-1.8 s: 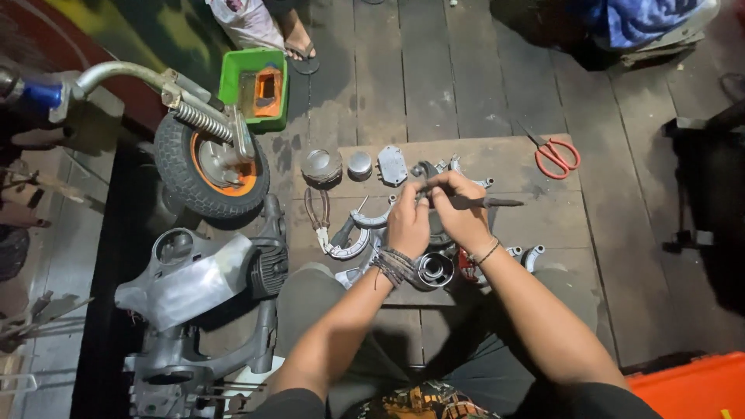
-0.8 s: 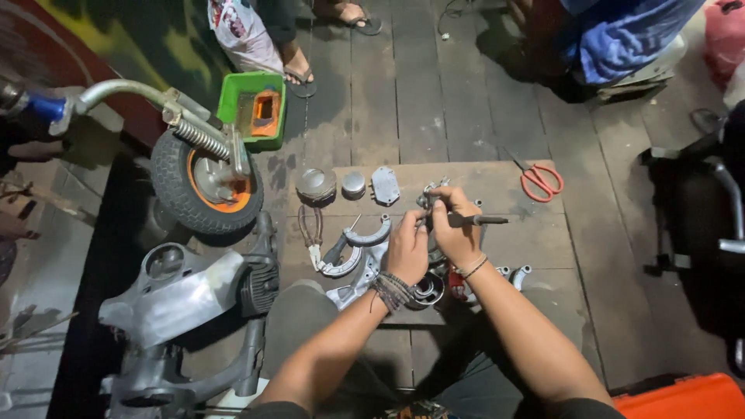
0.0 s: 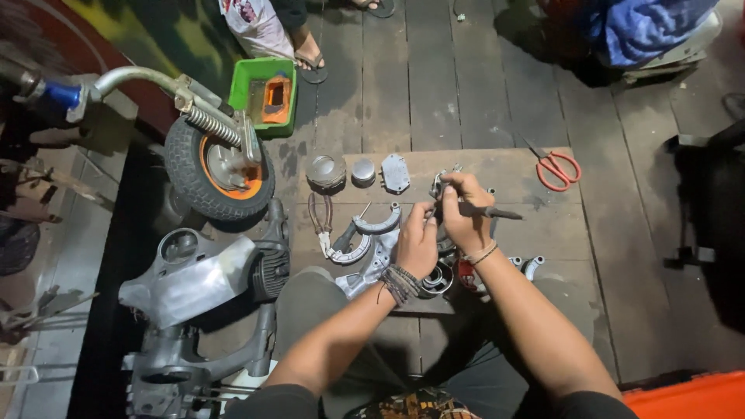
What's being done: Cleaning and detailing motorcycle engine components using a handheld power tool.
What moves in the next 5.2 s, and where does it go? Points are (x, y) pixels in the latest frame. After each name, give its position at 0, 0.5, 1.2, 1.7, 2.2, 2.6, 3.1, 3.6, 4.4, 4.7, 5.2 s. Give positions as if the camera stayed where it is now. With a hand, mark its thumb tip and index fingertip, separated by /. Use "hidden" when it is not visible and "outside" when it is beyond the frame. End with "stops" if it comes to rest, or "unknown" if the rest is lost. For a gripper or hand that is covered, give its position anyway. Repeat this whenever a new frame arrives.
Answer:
dark curved metal lever: (439, 198) (438, 198) (415, 183) (409, 188) (427, 204) (435, 187) stops
long dark metal file: (478, 211) (479, 219) (460, 221) (470, 231) (488, 230) (485, 218) (480, 218) stops
left hand: (431, 220)/(437, 210) (431, 214)/(437, 203) (406, 198)/(408, 183) (399, 205)/(403, 189) (415, 211)/(417, 202) (427, 200)/(426, 195) (425, 203)/(424, 197) stops
right hand: (451, 188)/(440, 180) (452, 193)/(440, 187) (429, 202)/(419, 199) (432, 206)/(436, 193) (441, 204)/(438, 197) (446, 190)/(440, 187) stops

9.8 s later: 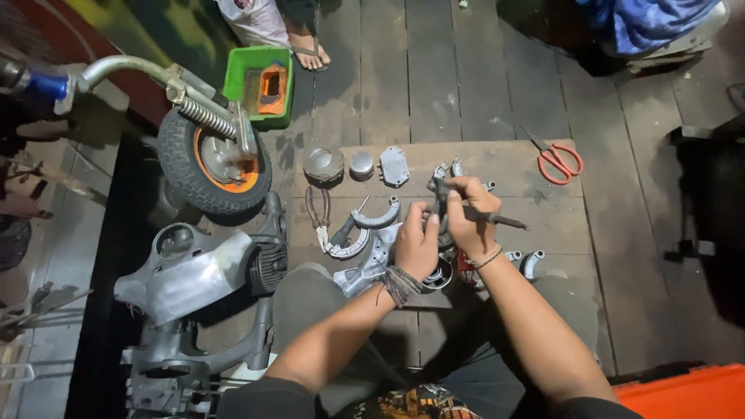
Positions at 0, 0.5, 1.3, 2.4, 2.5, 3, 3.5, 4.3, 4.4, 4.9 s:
long dark metal file: (483, 215) (481, 218) (477, 224) (487, 241) (483, 243) (483, 231) (492, 225) (482, 224) (490, 221) (488, 223)
left hand: (434, 217)/(432, 211) (434, 217)/(432, 211) (433, 222)/(431, 214) (422, 213)/(425, 198) (425, 209)/(426, 193) (426, 218)/(433, 205) (431, 221)/(436, 207) stops
right hand: (455, 191)/(445, 186) (454, 193)/(444, 189) (453, 195)/(444, 190) (442, 207)/(438, 203) (438, 211)/(432, 208) (447, 207)/(436, 205) (456, 202)/(446, 198) stops

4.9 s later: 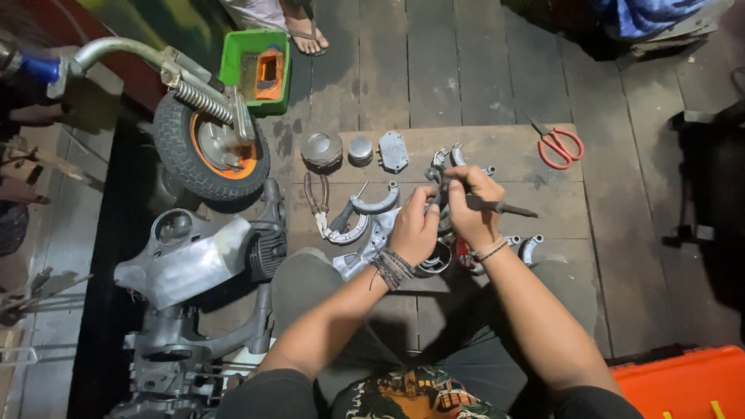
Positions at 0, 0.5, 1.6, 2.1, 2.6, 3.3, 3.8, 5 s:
dark curved metal lever: (441, 189) (445, 194) (439, 190) (428, 179) (425, 177) (432, 183) (430, 181) (435, 188)
long dark metal file: (490, 205) (494, 197) (483, 210) (475, 210) (468, 211) (480, 215) stops
right hand: (457, 180)/(445, 176) (462, 173)/(449, 169) (453, 182)/(442, 179) (443, 183)/(432, 181) (440, 184)/(428, 181) (449, 185)/(437, 182) stops

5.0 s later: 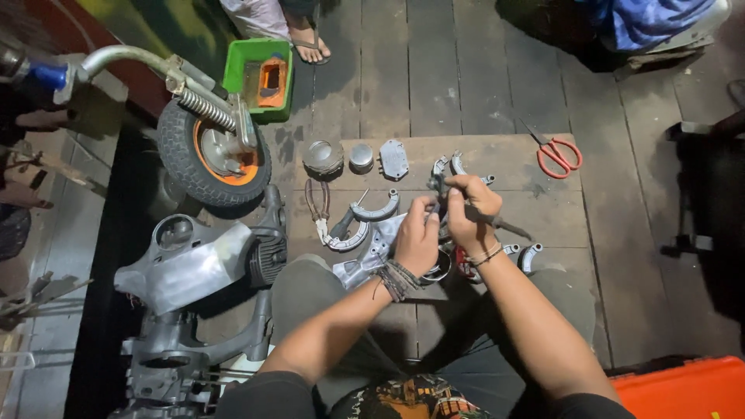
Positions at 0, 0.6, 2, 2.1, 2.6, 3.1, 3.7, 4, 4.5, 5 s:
dark curved metal lever: (440, 194) (431, 185) (439, 192) (438, 187) (432, 184) (433, 185) (436, 190) (439, 192) (437, 189) (429, 183)

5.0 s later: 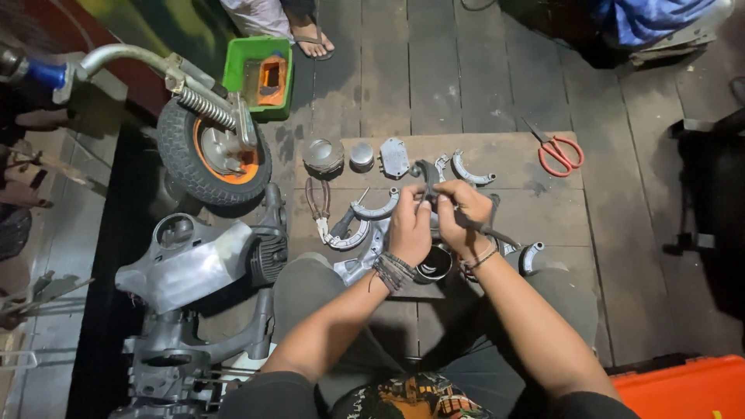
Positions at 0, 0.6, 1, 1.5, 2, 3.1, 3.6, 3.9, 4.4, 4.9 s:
dark curved metal lever: (428, 180) (441, 189) (440, 188) (427, 178) (436, 185) (426, 177) (433, 182) (426, 176) (428, 178) (433, 180)
long dark metal file: (476, 225) (491, 219) (489, 218) (475, 225) (486, 218) (474, 222) (483, 220) (473, 224) stops
right hand: (446, 193)/(434, 191) (459, 186)/(447, 182) (458, 186)/(445, 183) (442, 191)/(430, 188) (457, 184)/(443, 181) (443, 190)/(429, 186) (452, 185)/(438, 183) (442, 191)/(430, 188) stops

